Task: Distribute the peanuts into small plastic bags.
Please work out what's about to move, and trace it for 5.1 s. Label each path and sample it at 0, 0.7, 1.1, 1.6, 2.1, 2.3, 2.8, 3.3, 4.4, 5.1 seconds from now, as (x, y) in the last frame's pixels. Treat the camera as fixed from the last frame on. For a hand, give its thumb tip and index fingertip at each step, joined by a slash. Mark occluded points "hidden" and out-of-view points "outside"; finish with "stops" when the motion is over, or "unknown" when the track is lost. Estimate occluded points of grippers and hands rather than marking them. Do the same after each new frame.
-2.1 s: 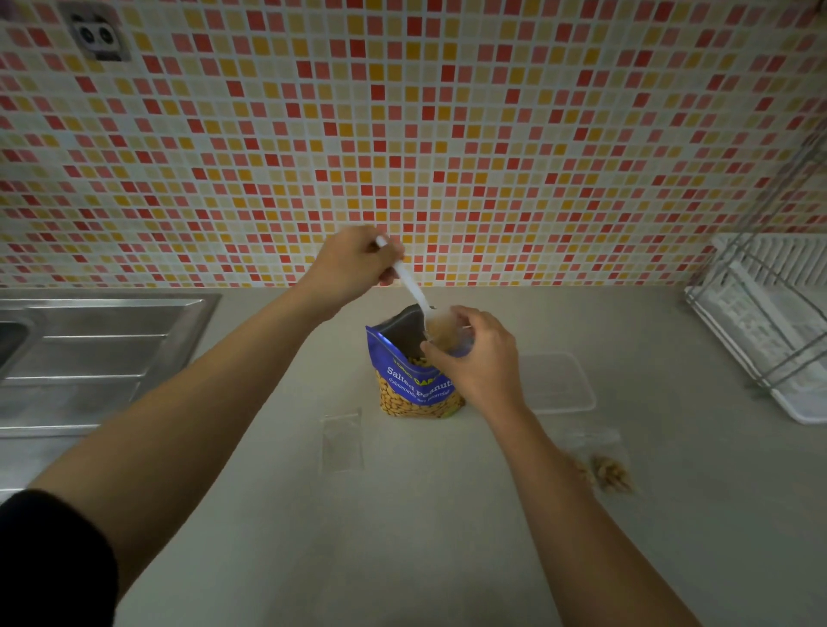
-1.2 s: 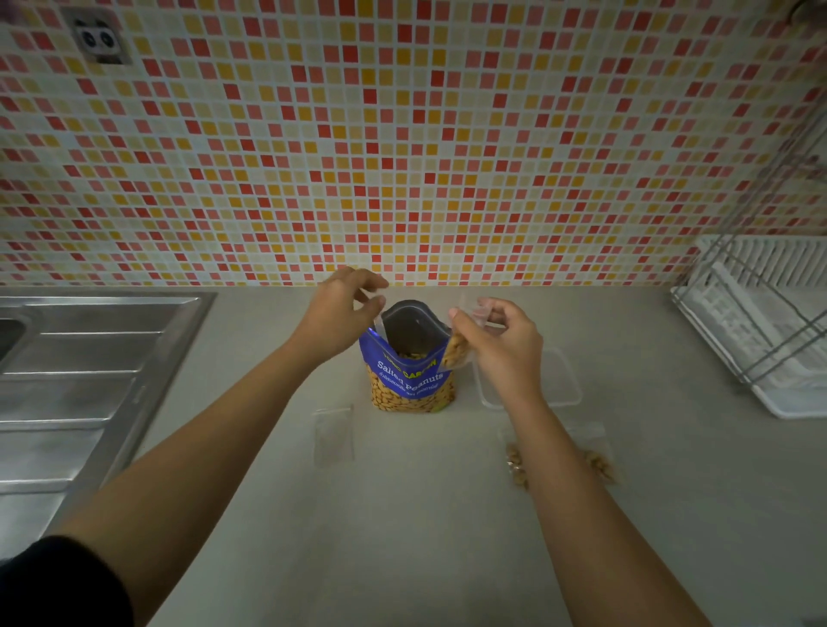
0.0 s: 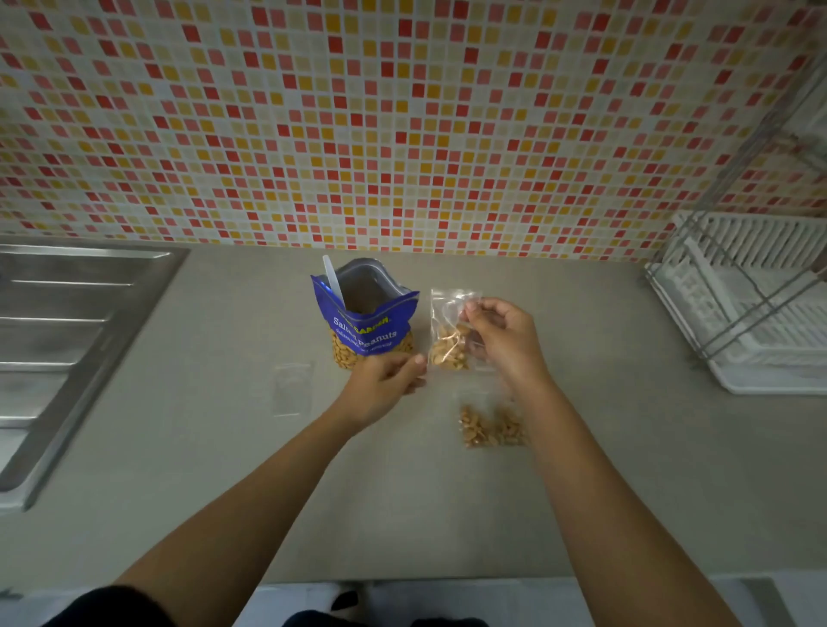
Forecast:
small clear zip bag: (452, 331) (450, 422) (449, 423) (436, 418) stops
small clear zip bag: (292, 389) (292, 389) (292, 389) (296, 385) (291, 392) (319, 386) (350, 391) (363, 392) (359, 385) (355, 388)
left hand: (421, 358)/(431, 370) (397, 435)/(383, 423) (388, 425)/(372, 403) (296, 385)/(270, 376) (290, 385)/(290, 381) (303, 383)/(298, 384) (313, 378)/(320, 382) (334, 396)/(337, 386) (331, 374)/(333, 378) (314, 384)/(322, 387)
right hand: (468, 303)/(464, 306) (456, 397)/(458, 397) (453, 393)/(464, 384) (351, 426)/(367, 401) (342, 434)/(364, 410) (356, 399)/(364, 393) (354, 403)/(384, 371) (369, 396)/(395, 355) (375, 393)/(398, 360) (385, 396)/(409, 364)

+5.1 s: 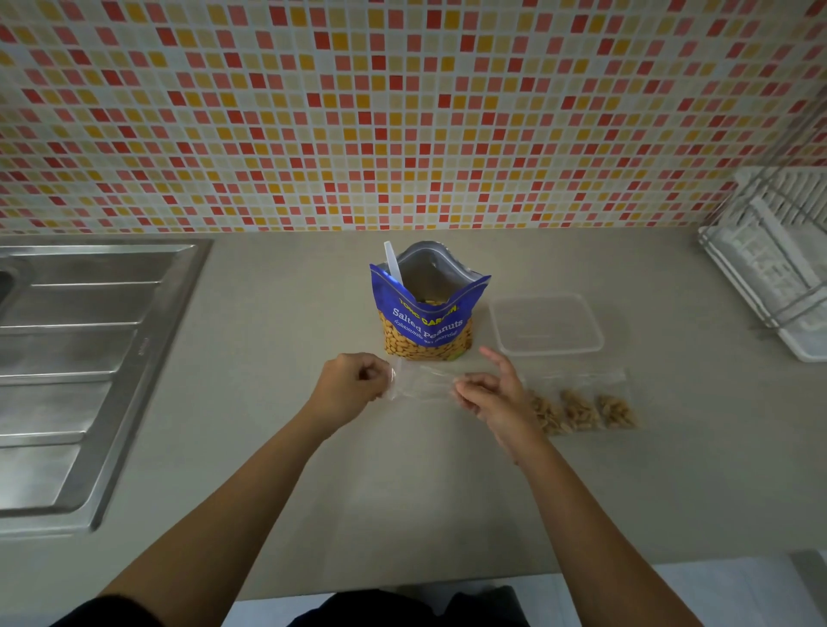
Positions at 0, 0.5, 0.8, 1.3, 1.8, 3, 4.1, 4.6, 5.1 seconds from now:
white plastic spoon: (393, 264) (393, 264) (393, 264) (393, 263) (415, 294) (385, 265) (416, 258) (429, 276) (394, 271)
small clear zip bag: (421, 380) (430, 388) (430, 387) (464, 372) (484, 310) (474, 279) (485, 274) (478, 276) (485, 270)
left hand: (379, 378)/(390, 382) (402, 376)/(404, 378) (406, 380)/(407, 384) (389, 252)/(376, 244) (429, 267)/(414, 263) (342, 229)/(352, 241) (407, 197)/(401, 217) (416, 232)/(420, 253) (351, 231)/(362, 244)
right hand: (456, 387)/(475, 351) (405, 417)/(428, 346) (401, 412)/(421, 352) (435, 380)/(453, 339) (464, 308)/(482, 277) (449, 288)/(472, 242) (456, 266)/(482, 240) (457, 276)/(479, 249) (459, 268)/(487, 236)

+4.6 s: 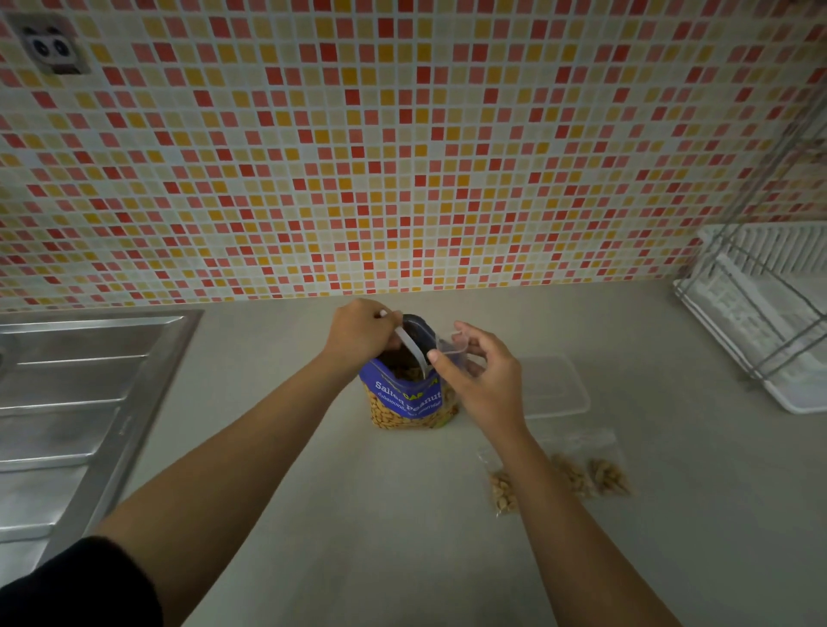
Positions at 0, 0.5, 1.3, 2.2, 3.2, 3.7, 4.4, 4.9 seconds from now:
white plastic spoon: (411, 345) (376, 341) (406, 282) hidden (365, 345) stops
small clear zip bag: (452, 353) (459, 348) (434, 335) (464, 336) (492, 409) (468, 478) stops
left hand: (394, 307)/(398, 327) (331, 307)/(343, 319) (393, 221)/(390, 244) (427, 350)/(423, 325) (442, 447)/(443, 444) (399, 501)/(382, 481) (399, 503)/(384, 483) (401, 504)/(389, 480)
right hand: (434, 351)/(455, 323) (434, 344)/(461, 311) (407, 337)/(437, 305) (460, 305)/(478, 300) (510, 388)/(513, 393) (477, 451)/(478, 453) (478, 457)/(482, 447) (480, 462)/(487, 437)

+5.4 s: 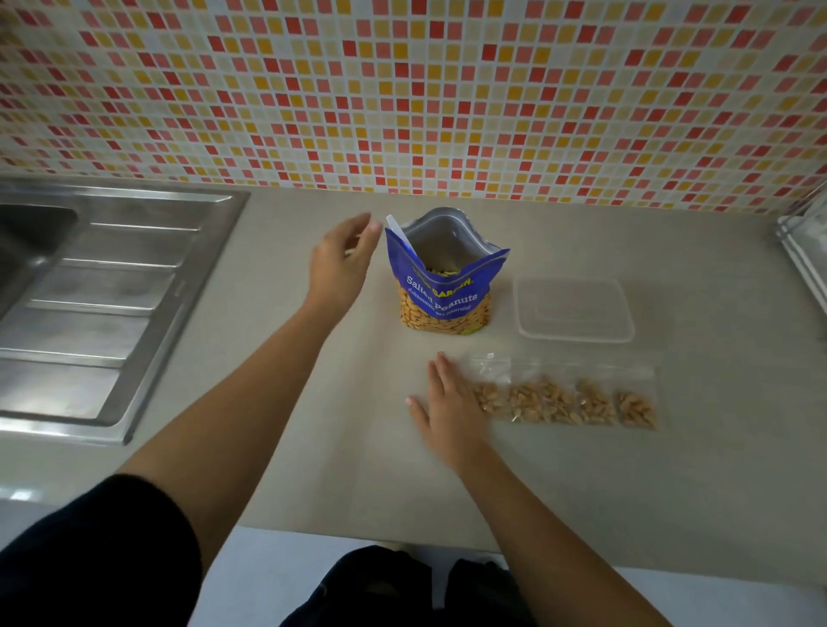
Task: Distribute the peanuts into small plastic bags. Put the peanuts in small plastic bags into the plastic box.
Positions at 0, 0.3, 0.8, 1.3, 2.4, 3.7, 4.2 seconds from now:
white plastic spoon: (401, 237) (405, 243) (379, 241) (344, 352) (342, 364) stops
left hand: (379, 223)/(372, 215) (400, 213)/(402, 211) (329, 274)/(332, 267) (327, 389)/(332, 404) (406, 267)/(412, 211) (487, 247)/(483, 246) (460, 240)/(455, 235)
right hand: (409, 400)/(429, 379) (396, 410)/(427, 383) (399, 410)/(430, 378) (399, 407)/(430, 374) (464, 288)/(498, 236) (497, 257)/(498, 254) (496, 258)/(502, 257)

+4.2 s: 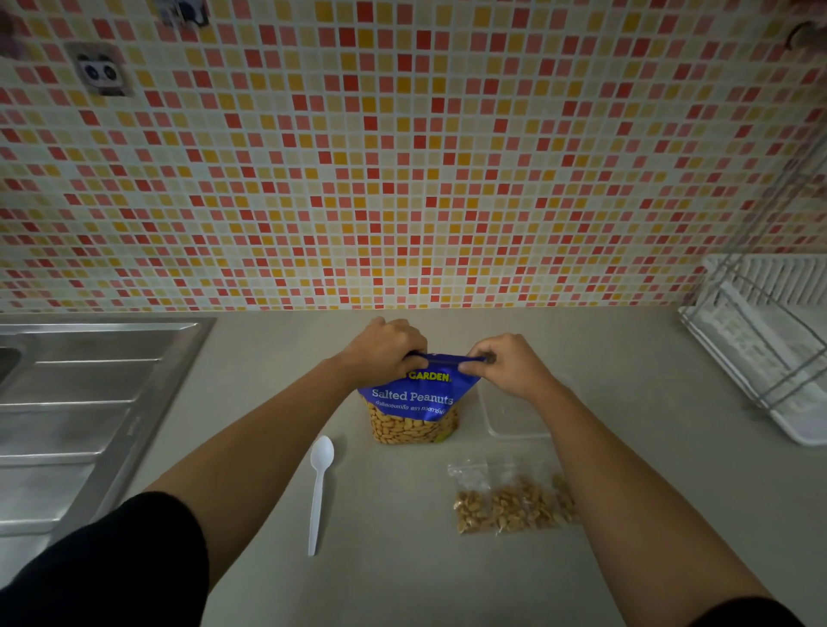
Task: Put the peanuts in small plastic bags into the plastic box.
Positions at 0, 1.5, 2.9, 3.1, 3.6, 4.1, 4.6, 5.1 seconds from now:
blue salted peanuts pouch: (415, 394) (412, 350) (410, 293) stops
small clear zip bag: (469, 499) (469, 499) (469, 499) (469, 499) (472, 497) (470, 490) (451, 471) (441, 467)
left hand: (428, 355)/(422, 350) (372, 341)/(367, 346) (421, 429)/(421, 432) (439, 472)/(436, 458) (458, 484)/(448, 462) (458, 470)/(456, 460) (449, 437)/(446, 438) (432, 449)/(395, 458)
right hand: (461, 368)/(467, 366) (446, 336)/(451, 334) (484, 406)/(483, 401) (493, 460)/(493, 455) (483, 478)/(487, 465) (482, 457)/(481, 458) (459, 440)/(457, 442) (454, 437)/(449, 442)

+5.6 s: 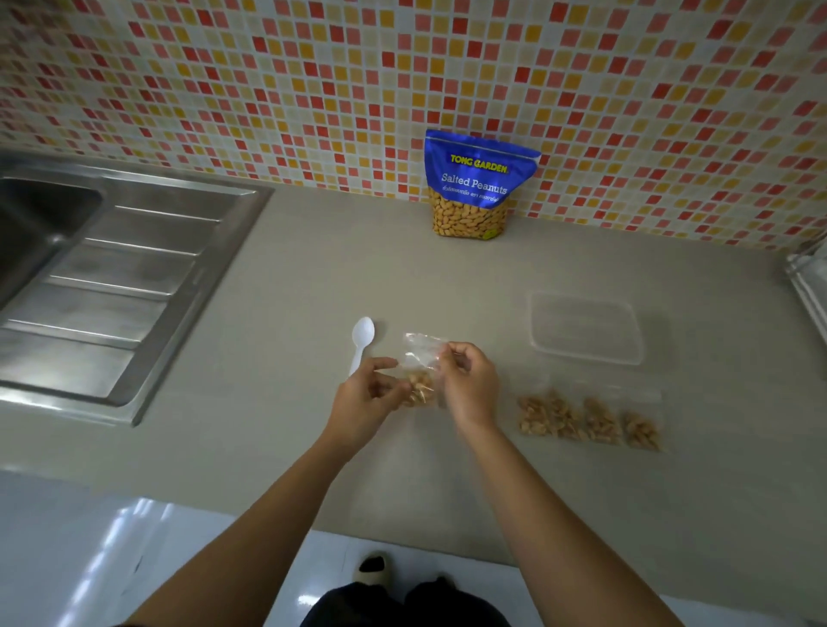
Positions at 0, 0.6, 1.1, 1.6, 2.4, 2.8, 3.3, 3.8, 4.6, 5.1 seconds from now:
small clear zip bag: (534, 408) (534, 408) (536, 408) (538, 405) (507, 357) (501, 345) (464, 380) (452, 406) (445, 404) (445, 404)
small clear zip bag: (420, 372) (427, 384) (405, 393) stops
left hand: (408, 387)/(398, 370) (443, 364)/(419, 353) (526, 392)/(513, 366) (524, 380)/(526, 371) (505, 320)/(505, 322) (481, 309)/(475, 312) (444, 396)/(435, 374) (433, 416)/(429, 426) (528, 478)/(520, 459) (531, 473)/(523, 448)
right hand: (442, 349)/(438, 352) (462, 347)/(467, 355) (541, 395)/(558, 395) (534, 400)/(550, 387) (515, 322)/(514, 321) (517, 314)/(513, 314) (483, 350)/(480, 353) (460, 373)/(467, 375) (563, 395)/(574, 405) (564, 390)/(575, 391)

